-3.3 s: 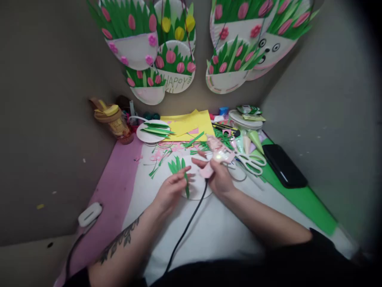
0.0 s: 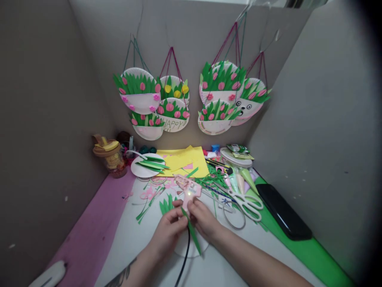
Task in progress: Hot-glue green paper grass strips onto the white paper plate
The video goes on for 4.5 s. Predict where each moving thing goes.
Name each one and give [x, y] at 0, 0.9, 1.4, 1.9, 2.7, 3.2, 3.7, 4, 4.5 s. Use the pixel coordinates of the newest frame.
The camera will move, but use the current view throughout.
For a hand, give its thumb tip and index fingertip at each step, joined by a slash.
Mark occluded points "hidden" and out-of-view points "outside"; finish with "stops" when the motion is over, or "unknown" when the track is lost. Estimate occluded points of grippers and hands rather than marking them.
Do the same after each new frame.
pink hot glue gun: [189, 191] [198, 199] [198, 199] [194, 213] [190, 218] [190, 219] [189, 222] [188, 225] [187, 229]
green paper grass strip: [192, 231] [174, 204] [167, 202] [164, 207] [163, 216] [162, 216] [159, 212] [157, 208] [154, 207]
left hand: [188, 217]/[188, 220] [171, 196]/[168, 203] [174, 204]/[172, 207] [165, 200]/[163, 204] [168, 202]/[163, 206] [166, 200]/[162, 206] [164, 198]/[159, 204] [162, 195]/[157, 201] [158, 193]/[153, 198]
right hand: [188, 201]/[178, 203] [183, 216]/[186, 214] [188, 208]/[187, 205] [187, 231]/[183, 226] [182, 232]/[181, 234] [182, 235]/[180, 232] [181, 240]/[182, 239] [181, 243]/[186, 242] [179, 248]/[183, 245]

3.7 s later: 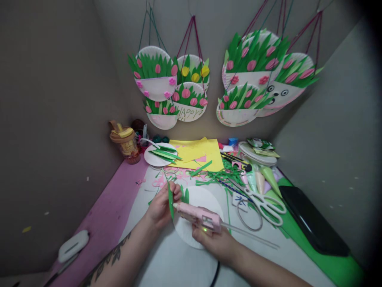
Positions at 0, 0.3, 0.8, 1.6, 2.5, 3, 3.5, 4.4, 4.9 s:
pink hot glue gun: [200, 215] [199, 218] [198, 222] [232, 201] [227, 202] stops
green paper grass strip: [171, 201] [168, 197] [165, 195] [173, 179] [190, 192] [191, 199] stops
left hand: [176, 188]/[171, 193] [174, 185]/[169, 190] [170, 183]/[165, 187] [172, 175]/[169, 180] [190, 191]/[188, 196] [186, 205]/[184, 209] [186, 204]/[185, 208] [186, 204]/[186, 208] [196, 219]/[199, 210]
right hand: [192, 231]/[192, 230] [191, 234]/[196, 234] [189, 239]/[193, 236] [223, 205]/[218, 204] [220, 207]/[214, 206] stops

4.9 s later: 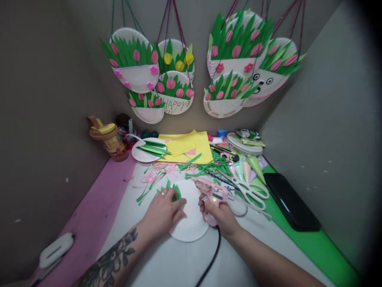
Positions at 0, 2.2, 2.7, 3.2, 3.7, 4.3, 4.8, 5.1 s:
pink hot glue gun: [213, 192] [214, 196] [221, 195] [212, 208] stops
green paper grass strip: hidden hidden hidden hidden hidden hidden [153, 147] [157, 154]
left hand: [184, 212]/[187, 203] [172, 206]/[169, 213] [150, 180]/[149, 185] [185, 163]/[184, 162] [146, 154]/[147, 150] [148, 151]/[147, 153] [150, 152]/[150, 153] [156, 162]/[150, 161]
right hand: [204, 200]/[201, 199] [203, 206]/[200, 202] [209, 201]/[206, 197] [201, 218]/[197, 207] stops

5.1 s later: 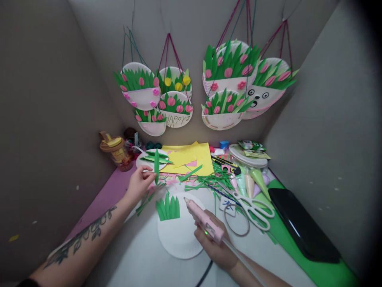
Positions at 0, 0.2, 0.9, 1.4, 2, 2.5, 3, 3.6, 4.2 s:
pink hot glue gun: [206, 221] [207, 220] [210, 220] [212, 217] [214, 217] [202, 226] [192, 242] [191, 243] [191, 248]
green paper grass strip: [157, 166] [151, 178] [151, 185] [144, 192] [147, 194] [164, 215] [160, 228] [159, 224] [155, 218]
left hand: [156, 174]/[151, 172] [154, 190]/[144, 187] [155, 189]/[162, 188] [147, 187]/[155, 200] [148, 189]/[148, 197] [162, 205]/[159, 203] [163, 212]/[159, 214] [160, 208]/[158, 210] [157, 203]/[154, 202]

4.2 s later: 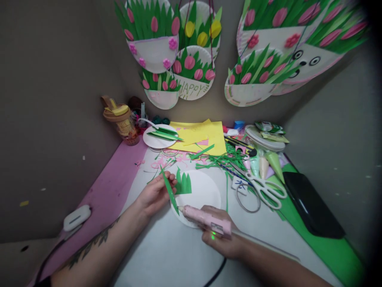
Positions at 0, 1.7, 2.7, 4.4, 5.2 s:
pink hot glue gun: [208, 220] [230, 185] [269, 227] [267, 232] [263, 200]
white paper plate with green grass: [196, 198] [195, 198] [213, 181] [210, 188] [207, 186]
green paper grass strip: [170, 191] [168, 193] [199, 216] [199, 181] [201, 172]
left hand: [172, 178]/[168, 177] [171, 180]/[168, 179] [193, 214]/[197, 210] [194, 178]/[203, 180] [196, 172]/[194, 172]
right hand: [200, 233]/[193, 227] [220, 195]/[216, 186] [242, 201]/[244, 197] [242, 210]/[239, 210] [233, 199]/[235, 194]

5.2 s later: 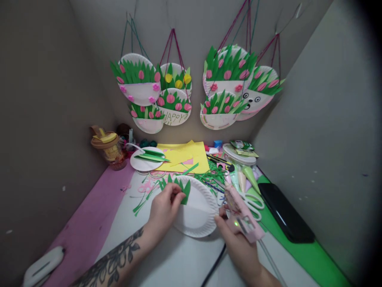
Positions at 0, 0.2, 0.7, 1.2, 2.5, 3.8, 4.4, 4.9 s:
pink hot glue gun: [241, 214] [241, 213] [241, 212] [245, 202] [242, 212] [246, 204] [245, 203] [243, 200]
white paper plate with green grass: [193, 206] [193, 206] [193, 207] [196, 198] [193, 203] [196, 196] stops
green paper grass strip: [186, 192] [186, 191] [186, 192] [197, 182] [188, 192] [196, 181] stops
left hand: [181, 193]/[180, 193] [181, 194]/[180, 195] [182, 195]/[180, 195] [182, 192]/[162, 177] [183, 196]/[182, 201] [189, 196]/[173, 183] [187, 194]/[182, 184] [173, 201]/[170, 207]
right hand: [217, 216]/[219, 211] [217, 214]/[218, 210] [217, 215]/[219, 209] [222, 202]/[225, 200] [218, 213]/[219, 207] [223, 204]/[222, 201] [221, 204]/[220, 200] [223, 204]/[222, 204]

